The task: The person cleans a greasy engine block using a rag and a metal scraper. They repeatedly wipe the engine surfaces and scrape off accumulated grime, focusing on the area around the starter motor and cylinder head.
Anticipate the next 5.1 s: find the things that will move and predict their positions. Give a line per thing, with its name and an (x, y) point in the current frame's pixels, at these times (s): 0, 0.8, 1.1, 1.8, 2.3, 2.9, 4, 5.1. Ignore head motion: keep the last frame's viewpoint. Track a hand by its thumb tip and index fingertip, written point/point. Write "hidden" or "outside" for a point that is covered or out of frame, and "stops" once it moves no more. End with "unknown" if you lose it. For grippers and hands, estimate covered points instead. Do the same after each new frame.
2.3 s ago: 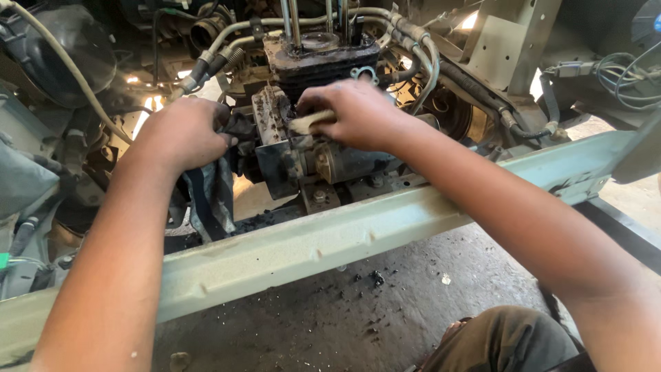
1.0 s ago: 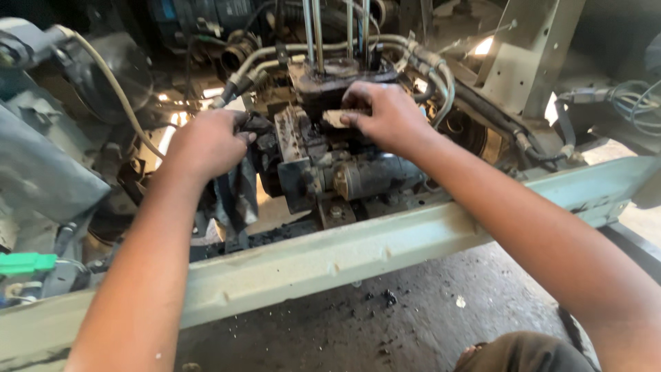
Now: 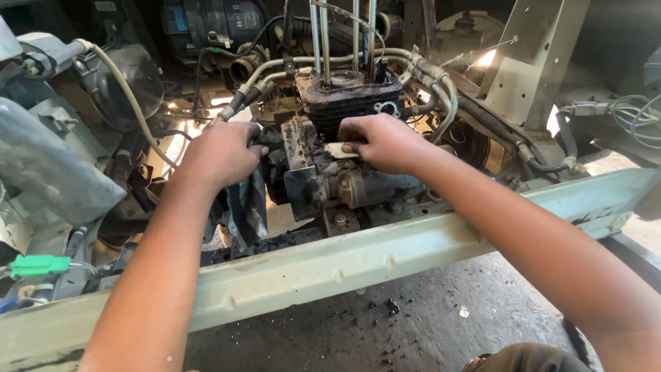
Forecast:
dark striped rag: (246, 198) (247, 199) (247, 200) (322, 152) (309, 151) (221, 150) (242, 185) (243, 187)
flat metal scraper: (340, 150) (342, 151) (345, 150) (335, 131) (333, 112) (448, 93) hidden hidden
left hand: (261, 151)/(258, 141) (262, 152)/(259, 141) (264, 150)/(259, 138) (301, 116)/(309, 121) (317, 90)/(319, 99) (218, 91)/(205, 110) (257, 132)/(234, 125) (258, 139)/(237, 129)
right hand: (343, 149)/(344, 141) (351, 148)/(340, 141) (352, 149)/(343, 137) (337, 134)/(338, 128) (331, 112)/(333, 113) (460, 99)/(449, 91) (419, 141)/(405, 136) (402, 140)/(393, 137)

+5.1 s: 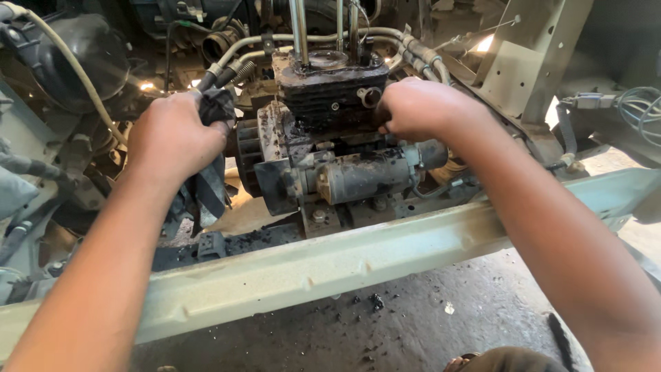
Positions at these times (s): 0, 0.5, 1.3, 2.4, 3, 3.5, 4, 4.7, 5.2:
dark striped rag: (210, 181) (209, 178) (210, 188) (214, 186) (210, 185) (255, 157) (288, 157) (249, 80) (238, 166)
flat metal scraper: hidden hidden hidden hidden (327, 130) (308, 127) (325, 84) (312, 117) (305, 135)
left hand: (226, 127)/(203, 115) (224, 126)/(202, 115) (229, 135)/(207, 127) (233, 138)/(208, 129) (225, 131)/(200, 121) (263, 92)/(261, 115) (268, 100)/(264, 89) (255, 107)/(232, 86) (237, 106)/(212, 86)
right hand: (389, 130)/(380, 126) (381, 131)/(374, 127) (377, 136)/(373, 133) (374, 132)/(372, 121) (351, 134)/(342, 120) (333, 140)/(318, 120) (347, 102)/(348, 82) (367, 140)/(373, 135) (322, 138)/(328, 132)

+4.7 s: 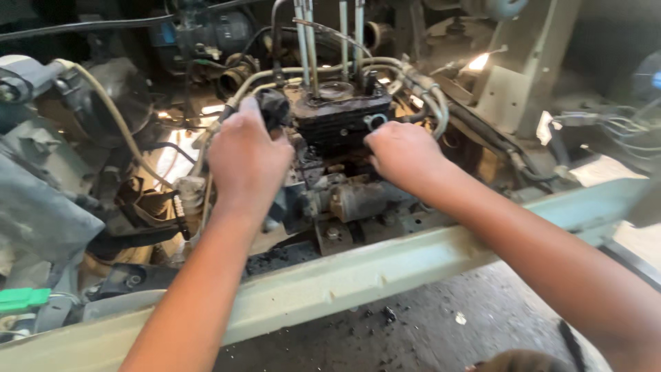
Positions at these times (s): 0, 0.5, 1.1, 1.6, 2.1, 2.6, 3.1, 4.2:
dark striped rag: (273, 112) (262, 187) (259, 194) (262, 192) (263, 192) (261, 194) (262, 193) (286, 177)
flat metal scraper: (328, 141) (320, 157) (322, 166) (307, 169) (313, 162) (300, 165) hidden (308, 158)
left hand: (278, 135)/(257, 117) (261, 134)/(239, 118) (247, 133)/(232, 127) (249, 129)/(235, 124) (253, 128)/(237, 123) (251, 133)/(236, 127) (253, 132)/(237, 129) (275, 142)/(266, 125)
right hand: (376, 159)/(381, 155) (335, 159)/(340, 153) (334, 168)/(343, 161) (320, 171)/(325, 161) (318, 170)/(328, 163) (308, 171)/(318, 163) (296, 164)/(295, 163) (323, 178)/(332, 161)

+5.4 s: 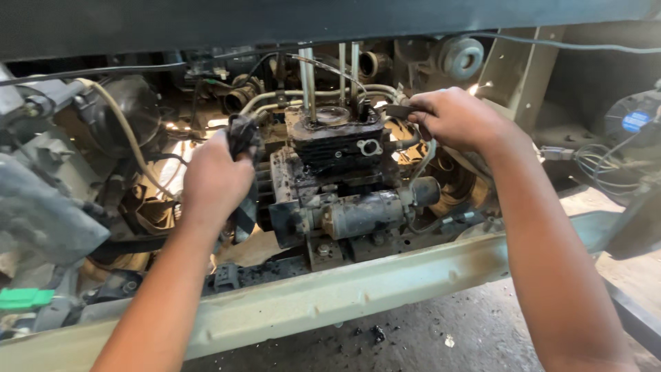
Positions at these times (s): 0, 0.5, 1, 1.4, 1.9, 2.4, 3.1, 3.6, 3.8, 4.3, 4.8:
dark striped rag: (246, 181) (260, 144) (244, 147) (273, 143) (248, 142) (271, 171) (423, 202) (360, 141) (315, 155) (284, 211) (270, 149)
flat metal scraper: (401, 112) (404, 96) hidden hidden hidden hidden hidden hidden hidden hidden hidden
left hand: (249, 151)/(233, 149) (274, 100)/(260, 79) (269, 119)/(290, 118) (287, 106)/(286, 98) (272, 108)/(277, 106) (286, 126)/(292, 123) (424, 167)/(415, 163) (347, 161)/(351, 150) (297, 163)/(297, 158) (275, 154)/(291, 141) (267, 130)/(273, 107)
right hand: (414, 117)/(409, 106) (422, 104)/(415, 92) (423, 96)/(420, 91) (422, 95)/(426, 88) (420, 91)/(425, 82) (446, 90)/(448, 76) (463, 64)/(465, 48) (473, 55)/(483, 37) (470, 56)/(479, 38) (473, 50)/(485, 30) (453, 67)/(454, 60)

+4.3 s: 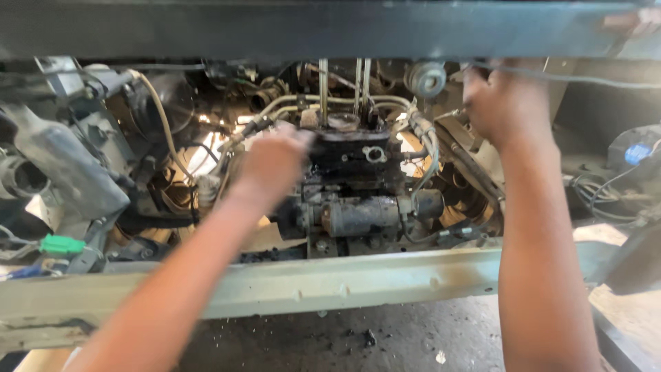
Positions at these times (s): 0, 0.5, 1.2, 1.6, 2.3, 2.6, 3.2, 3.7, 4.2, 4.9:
dark striped rag: (289, 202) (286, 147) (280, 167) (294, 199) (390, 201) (454, 177) (442, 146) (439, 149) stops
flat metal scraper: hidden hidden hidden hidden (384, 144) (445, 122) hidden hidden hidden hidden
left hand: (285, 149)/(301, 140) (284, 130)/(292, 109) (278, 138)/(289, 119) (287, 178)/(292, 171) (340, 199)/(354, 158) (292, 132)/(306, 114) (299, 131)/(312, 112) (303, 137)/(312, 120) (284, 124)/(315, 110) (297, 131)/(314, 115)
right hand: (466, 66)/(481, 48) (449, 81)/(453, 75) (453, 79)/(464, 68) (478, 78)/(485, 69) (383, 173)/(379, 158) (435, 145)/(438, 143) (452, 106)/(457, 100) (445, 110)/(451, 108) (447, 112)/(451, 103) (437, 112)/(447, 115)

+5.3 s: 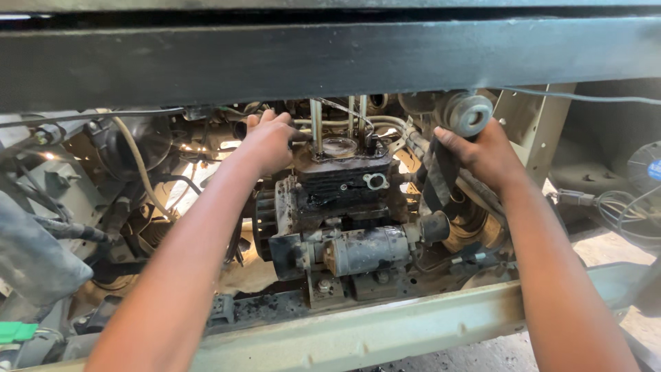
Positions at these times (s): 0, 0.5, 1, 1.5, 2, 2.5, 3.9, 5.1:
dark striped rag: (439, 174) (436, 178) (439, 178) (440, 173) (445, 176) (397, 252) (223, 249) (266, 229)
flat metal scraper: hidden hidden hidden (458, 128) (458, 131) (378, 202) (417, 235) (363, 195)
left hand: (282, 156)/(296, 140) (284, 158)/(288, 146) (286, 152)/(289, 146) (286, 139)/(294, 139) (268, 153)/(278, 142) (370, 251)/(349, 195) (228, 216)/(211, 185) (280, 208)/(289, 191)
right hand: (440, 132)/(446, 128) (434, 136)/(446, 127) (434, 137)/(470, 112) (434, 137)/(457, 131) (436, 144)/(458, 135) (382, 231)/(377, 223) (369, 228)/(363, 223) (371, 211)/(366, 193)

